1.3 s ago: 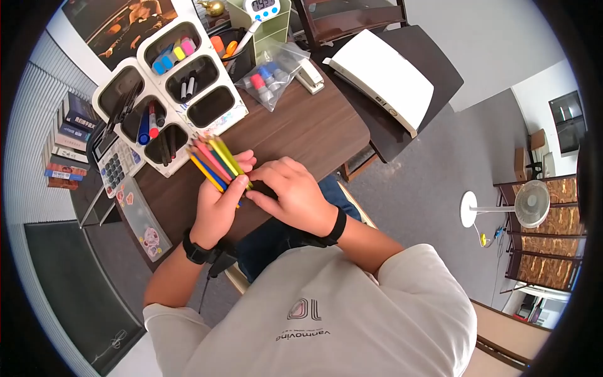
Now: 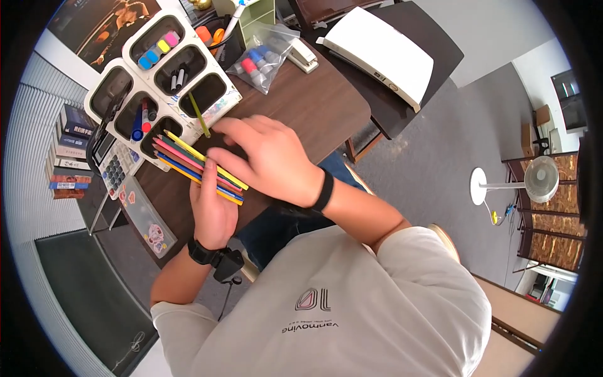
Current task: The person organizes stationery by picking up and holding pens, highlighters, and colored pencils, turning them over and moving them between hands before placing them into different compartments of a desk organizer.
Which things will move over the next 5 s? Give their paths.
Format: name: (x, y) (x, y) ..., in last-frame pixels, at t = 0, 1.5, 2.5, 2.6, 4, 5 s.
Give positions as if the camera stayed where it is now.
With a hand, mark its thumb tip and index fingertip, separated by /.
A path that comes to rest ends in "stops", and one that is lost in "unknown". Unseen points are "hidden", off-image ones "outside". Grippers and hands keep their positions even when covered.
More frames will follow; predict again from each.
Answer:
lemon yellow pencil: (204, 160) (198, 106) stops
dark green pencil: (196, 160) (178, 148) (197, 168) (195, 169) (202, 107) (202, 107)
orange pencil: hidden hidden (186, 179) (187, 180) (181, 159) (200, 92)
pink pencil: (193, 164) (177, 154) (189, 184) (188, 183) (179, 163) (202, 150)
golden yellow pencil: (196, 180) (178, 171) hidden hidden (193, 183) (193, 174)
dark blue pencil: (196, 176) (178, 167) (188, 192) (187, 196) (179, 177) (199, 172)
left hand: (203, 163)/(216, 148) (193, 151)/(202, 136) (219, 166)/(223, 151) (217, 166)/(221, 153) (201, 155)/(209, 145) (223, 157)/(229, 148)
right hand: (220, 151)/(224, 132) (218, 129)/(205, 113) (256, 163)/(252, 154) (273, 154)/(266, 146) (235, 128)/(226, 114) (230, 120)/(217, 103)

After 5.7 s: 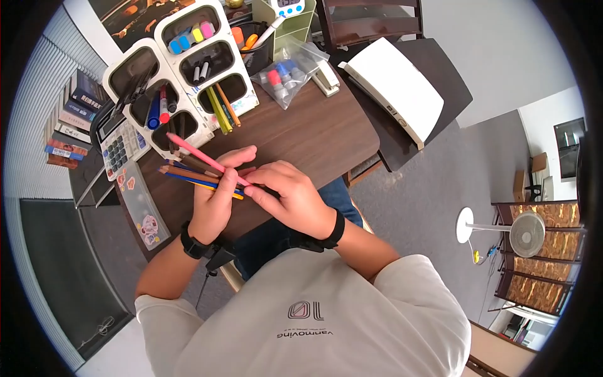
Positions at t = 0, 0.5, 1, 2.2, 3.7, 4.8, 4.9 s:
pink pencil: (207, 158) (260, 107) (231, 101) stops
light brown pencil: (191, 174) (186, 159) (182, 139) (207, 166) (235, 101) stops
blue pencil: hidden hidden hidden (202, 173) (196, 159) (237, 99) (236, 99)
dark brown pencil: (198, 165) (196, 148) (197, 135) hidden (191, 164) (199, 148) (200, 145)
golden yellow pencil: (202, 184) (186, 172) (183, 156) (196, 183) (199, 174) (202, 157) (205, 156)
dark blue pencil: (200, 181) (188, 167) (184, 152) (200, 179) hidden hidden (191, 143)
left hand: (230, 167)/(247, 151) (216, 160)/(232, 171) (207, 153)/(218, 156) (219, 175)/(241, 154) (204, 154)/(227, 154) (201, 163)/(218, 151) (206, 161)/(218, 150)
right hand: (251, 191)/(251, 179) (294, 132)/(294, 119) (249, 132)/(241, 109) (252, 197)/(248, 182) (252, 145)/(253, 123) (257, 128)/(251, 108) (255, 128)/(248, 107)

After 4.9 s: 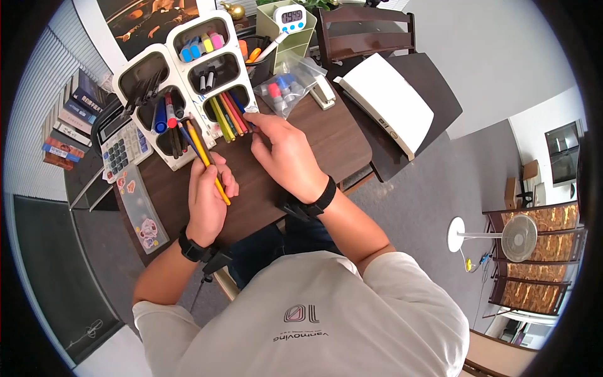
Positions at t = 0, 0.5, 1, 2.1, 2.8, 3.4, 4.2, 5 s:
dark brown pencil: (204, 151) (216, 161) (274, 122) (248, 110) hidden hidden hidden hidden
golden yellow pencil: (207, 162) (209, 163) (212, 158) (244, 173) (215, 120) stops
dark blue pencil: (196, 149) (208, 170) (206, 162) (226, 175) (205, 165) (241, 135) (222, 121) (222, 121)
red and white marker: (171, 112) (171, 112) (171, 112) (171, 112) (171, 112) (171, 112) (171, 112) (197, 163)
black marker: (178, 107) (178, 107) (178, 107) (178, 107) (178, 107) (178, 107) (178, 107) (212, 141)
left hand: (209, 167)/(222, 157) (219, 169)/(230, 153) (214, 162)/(227, 147) (217, 164)/(240, 163) (194, 155)/(219, 160) (206, 153)/(235, 145) (190, 159)/(213, 151) (171, 159)/(204, 149)
right hand: (258, 137)/(252, 117) (254, 192)/(256, 183) (293, 148)/(298, 133) (274, 192)/(274, 176) (227, 166)/(225, 140) (261, 159)/(260, 142) (226, 176)/(216, 158) (181, 145)/(158, 129)

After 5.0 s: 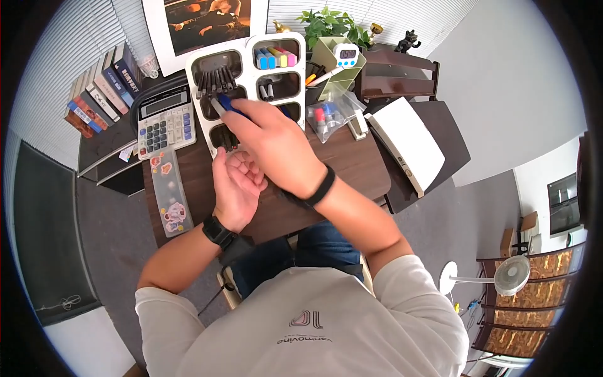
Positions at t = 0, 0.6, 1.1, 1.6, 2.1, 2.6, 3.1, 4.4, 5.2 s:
red and white marker: (251, 160) (267, 203) (290, 190) (286, 184) (308, 186) (301, 187) (278, 178) (219, 110) (219, 110)
black marker: (268, 145) (290, 177) (290, 177) (297, 185) (311, 192) (299, 196) (291, 176) (297, 185) (239, 115)
white marker with green cap: hidden (268, 196) (269, 187) (282, 184) (297, 181) (304, 176) (298, 187) (305, 190) (304, 191)
blue marker: (227, 104) (275, 187) (279, 171) (291, 177) (308, 174) (316, 173) (313, 180) (324, 188) (319, 191)
left hand: (218, 152)/(252, 150) (291, 187)/(295, 175) (294, 192)/(290, 174) (302, 194)/(289, 160) (298, 198)/(284, 154) (290, 210)/(281, 199) (289, 203)/(287, 203) (281, 184)/(278, 196) (218, 124)/(235, 145)
right hand: (245, 139)/(230, 118) (301, 199)/(310, 178) (288, 210)/(295, 174) (299, 191)/(305, 187) (302, 199)/(302, 181) (305, 191)/(311, 185) (304, 189)/(299, 174) (307, 188)/(309, 188) (307, 191)/(301, 182)

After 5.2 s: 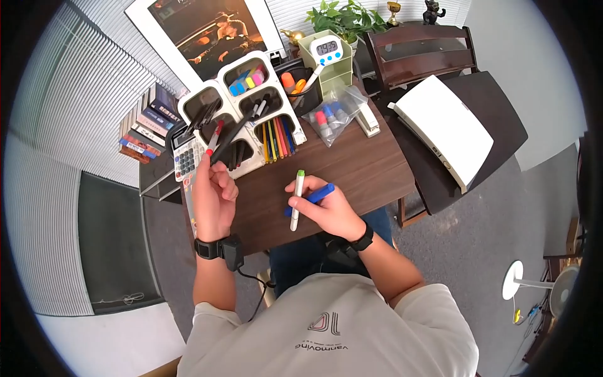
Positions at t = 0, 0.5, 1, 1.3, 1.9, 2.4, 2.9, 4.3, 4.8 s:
black marker: (231, 139) (218, 145) (221, 134) stops
white marker with green cap: (297, 200) (296, 201) (297, 201) (295, 200) (225, 139) (225, 131) (225, 131) (225, 131) hidden
blue marker: (312, 199) (311, 200) (312, 200) (309, 202) (300, 190) (296, 198) (236, 154) (230, 132) (230, 132)
bunch of tan wooden pencils: (235, 156) (235, 156) (235, 156) (235, 156) (235, 156) (235, 156) (235, 156) (266, 199) (298, 199)
left hand: (203, 154)/(219, 168) (205, 159)/(223, 165) (253, 184)/(261, 188) (292, 231)/(290, 227) (214, 146)/(230, 155) (294, 231)/(289, 222) (220, 169)/(247, 181) (273, 219)/(286, 236) (300, 221)/(301, 226)
right hand: (292, 201)/(289, 192) (292, 204)/(288, 194) (292, 202)/(290, 192) (288, 208)/(286, 190) (295, 201)/(288, 178) (293, 202)/(286, 183) (295, 196)/(285, 180) (286, 205)/(282, 196) (291, 205)/(289, 205)

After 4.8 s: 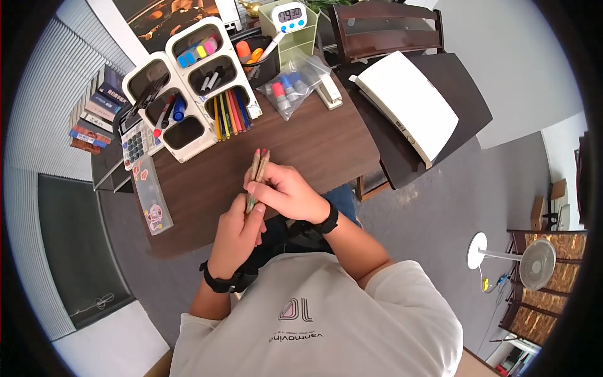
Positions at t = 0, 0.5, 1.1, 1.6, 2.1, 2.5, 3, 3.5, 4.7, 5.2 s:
bunch of tan wooden pencils: (256, 179) (252, 179) (250, 182) (232, 181) (182, 141) stops
bunch of dark pens: (146, 97) (146, 97) (146, 97) (146, 97) (146, 97) (146, 97) (157, 86) (128, 159) (264, 165) (244, 170)
left hand: (260, 204)/(261, 209) (249, 199)/(258, 201) (248, 207)/(259, 204) (243, 205)/(255, 205) (175, 144)/(192, 142) (155, 154)/(142, 142) (166, 81)/(160, 73) (114, 195)/(120, 178) (290, 160)/(296, 161) (258, 174)/(272, 155)
right hand: (249, 187)/(247, 187) (250, 189)/(242, 186) (246, 192)/(252, 195) (242, 196)/(241, 187) (245, 195)/(238, 177) (248, 194)/(238, 179) (246, 194)/(240, 181) (245, 203)/(236, 184) (272, 177)/(270, 160) (259, 190)/(264, 178)

